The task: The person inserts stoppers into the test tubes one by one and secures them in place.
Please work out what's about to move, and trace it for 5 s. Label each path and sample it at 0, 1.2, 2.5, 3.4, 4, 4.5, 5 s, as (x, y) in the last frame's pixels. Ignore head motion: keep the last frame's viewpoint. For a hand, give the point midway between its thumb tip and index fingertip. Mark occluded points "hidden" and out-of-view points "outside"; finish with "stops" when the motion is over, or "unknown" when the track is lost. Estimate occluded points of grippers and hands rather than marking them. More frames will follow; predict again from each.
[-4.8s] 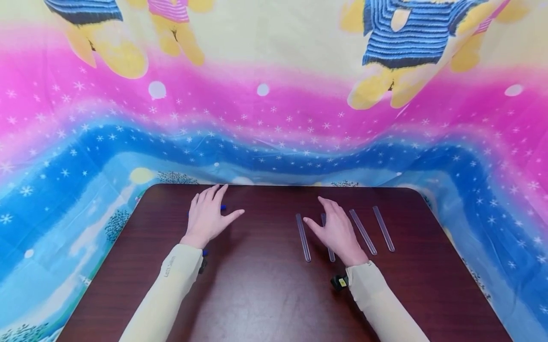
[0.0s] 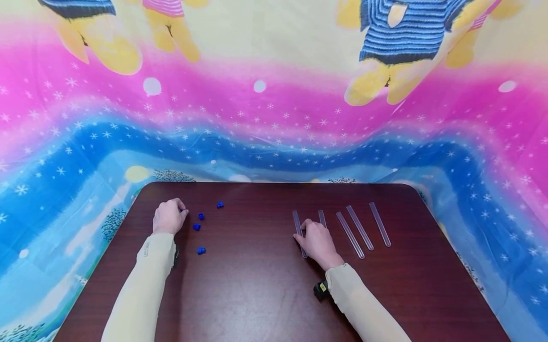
clear test tube: (300, 234) (301, 227) (300, 220) (297, 216) stops
left hand: (187, 210) (197, 197) (212, 191) (223, 189) (231, 188) (237, 190) (244, 191)
right hand: (301, 233) (305, 228) (302, 223) (300, 220) stops

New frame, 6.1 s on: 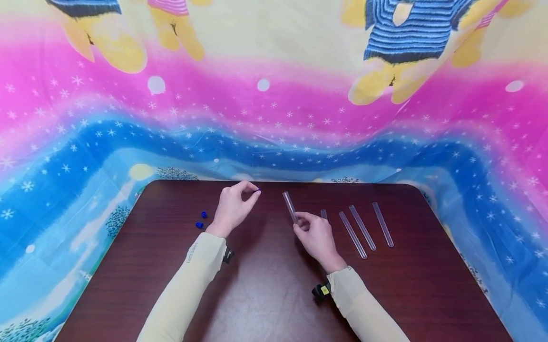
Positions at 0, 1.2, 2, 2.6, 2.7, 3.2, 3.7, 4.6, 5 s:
clear test tube: (294, 216) (286, 219) (284, 219) stops
blue stopper: (259, 191) (267, 194) (271, 196) (271, 195) (271, 195) (273, 197) (274, 197) (273, 197) (270, 195)
left hand: (261, 191) (270, 194) (274, 197) (275, 196) (275, 196) stops

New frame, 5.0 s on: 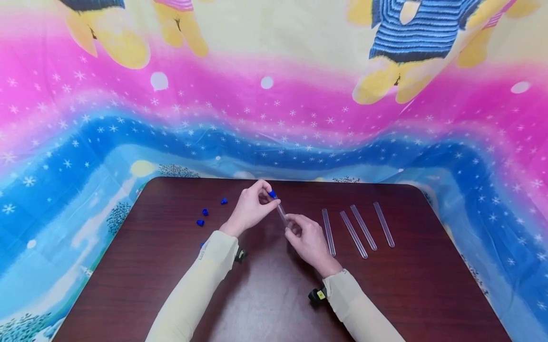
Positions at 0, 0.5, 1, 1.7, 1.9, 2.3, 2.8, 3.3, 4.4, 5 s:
clear test tube: (283, 217) (283, 216) (283, 215) (286, 212) (286, 213) (287, 213) (290, 212) (290, 212) (297, 210) (300, 212)
blue stopper: (272, 194) (273, 192) (271, 192) (274, 190) (275, 192) (275, 193) (278, 191) (277, 190) (288, 188) (292, 188)
left hand: (277, 199) (278, 197) (277, 197) (280, 195) (280, 196) (281, 197) (281, 193) (276, 188) (256, 183) (236, 185)
right hand: (288, 223) (286, 223) (285, 221) (287, 215) (288, 215) (288, 213) (290, 212) (289, 211) (297, 209) (299, 211)

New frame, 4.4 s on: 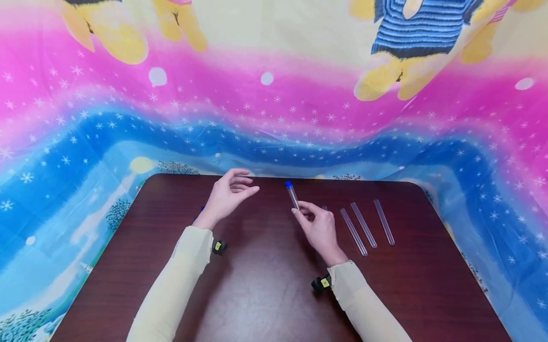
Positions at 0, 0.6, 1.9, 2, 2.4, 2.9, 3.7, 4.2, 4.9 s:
clear test tube: (297, 208) (300, 210) (301, 220) (302, 219) (302, 219) (302, 221) stops
blue stopper: (289, 185) (292, 186) (295, 193) (297, 193) (298, 194) (297, 198) stops
left hand: (256, 180) (236, 183) (232, 187) (232, 188) (234, 193) (225, 195) stops

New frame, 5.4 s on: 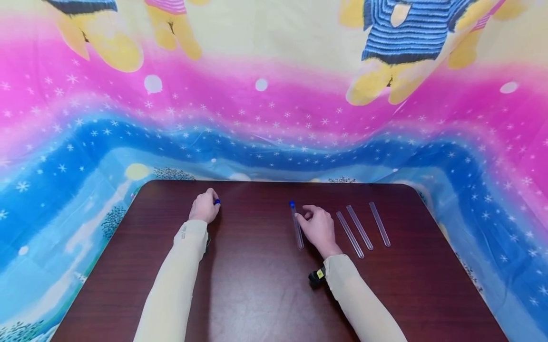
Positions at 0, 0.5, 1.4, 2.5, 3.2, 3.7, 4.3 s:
blue stopper: (217, 201) (216, 201) (220, 196) (230, 191) (237, 191) (240, 192) (242, 192)
left hand: (219, 202) (218, 200) (224, 197) (235, 190) (241, 189) (245, 191) (247, 192)
right hand: (302, 211) (310, 208) (321, 211) (326, 223) (324, 228) (325, 227) (324, 223)

